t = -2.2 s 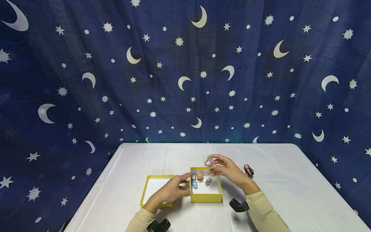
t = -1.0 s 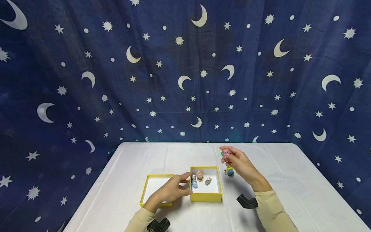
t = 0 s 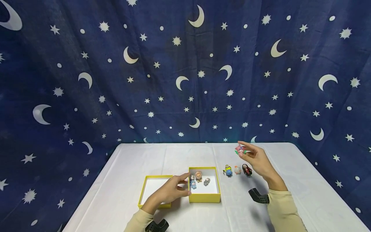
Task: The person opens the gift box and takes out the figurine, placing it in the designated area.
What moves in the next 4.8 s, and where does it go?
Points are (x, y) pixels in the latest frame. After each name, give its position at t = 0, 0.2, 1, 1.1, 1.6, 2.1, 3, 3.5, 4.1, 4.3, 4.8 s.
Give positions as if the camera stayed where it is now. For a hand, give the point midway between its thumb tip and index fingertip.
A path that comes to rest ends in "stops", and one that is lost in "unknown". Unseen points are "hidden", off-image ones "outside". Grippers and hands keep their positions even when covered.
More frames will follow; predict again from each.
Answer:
pink and green figurine: (240, 150) (243, 150) (252, 153) (252, 153) (253, 156) (256, 159) (256, 166) stops
right hand: (241, 148) (244, 148) (254, 152) (254, 152) (255, 156) (258, 159) (259, 165) (258, 167) stops

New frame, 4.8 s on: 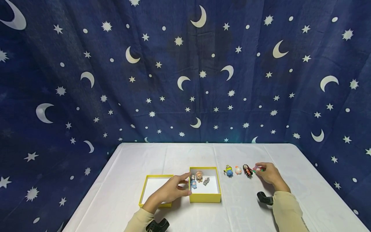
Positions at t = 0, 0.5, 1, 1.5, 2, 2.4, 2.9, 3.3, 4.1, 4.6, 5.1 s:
right hand: (259, 169) (261, 168) (258, 158) (247, 157) (236, 160) (228, 161) (220, 163) (213, 169) (208, 179) (207, 181) (209, 182)

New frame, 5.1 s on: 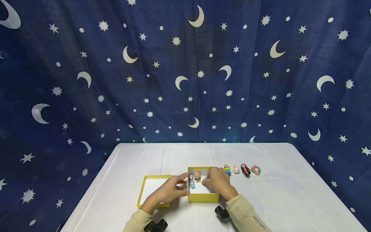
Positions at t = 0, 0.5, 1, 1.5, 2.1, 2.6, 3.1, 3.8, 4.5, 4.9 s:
small gray figurine: (205, 180) (203, 181) (204, 181) (203, 181) (204, 180) (207, 165) (210, 161) (217, 158) (222, 157) (226, 161)
right hand: (207, 182) (206, 182) (206, 182) (206, 183) (207, 181) (209, 168) (212, 162) (217, 157) (221, 157) (225, 160)

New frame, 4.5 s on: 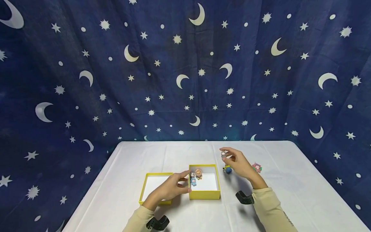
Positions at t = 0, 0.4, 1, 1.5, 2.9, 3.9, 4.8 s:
small gray figurine: (223, 155) (227, 159) (232, 164) (232, 166) (230, 177) (231, 181) (231, 183)
right hand: (222, 155) (226, 158) (232, 163) (232, 166) (231, 179) (232, 185) (232, 173)

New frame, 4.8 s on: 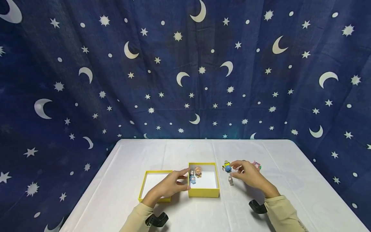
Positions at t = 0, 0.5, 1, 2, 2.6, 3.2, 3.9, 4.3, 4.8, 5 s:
peach round-headed figurine: (198, 171) (198, 171) (198, 171) (198, 171) (198, 171) (198, 171) (197, 172) (196, 172) (199, 167) (201, 162)
right hand: (232, 172) (227, 170) (221, 169) (206, 170) (202, 173) (199, 175) (199, 175) (198, 174) (200, 169) (203, 164)

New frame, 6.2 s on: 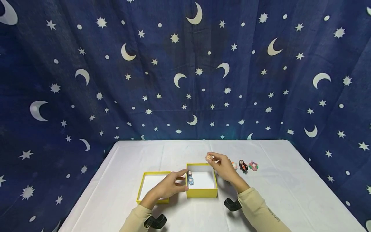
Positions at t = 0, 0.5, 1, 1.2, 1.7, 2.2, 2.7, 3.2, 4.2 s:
peach round-headed figurine: (209, 158) (212, 159) (217, 159) (220, 159) (225, 162) (229, 167) (234, 171) (238, 176) (238, 178)
right hand: (208, 158) (212, 159) (217, 159) (220, 160) (226, 163) (229, 168) (235, 172) (239, 177) (239, 179)

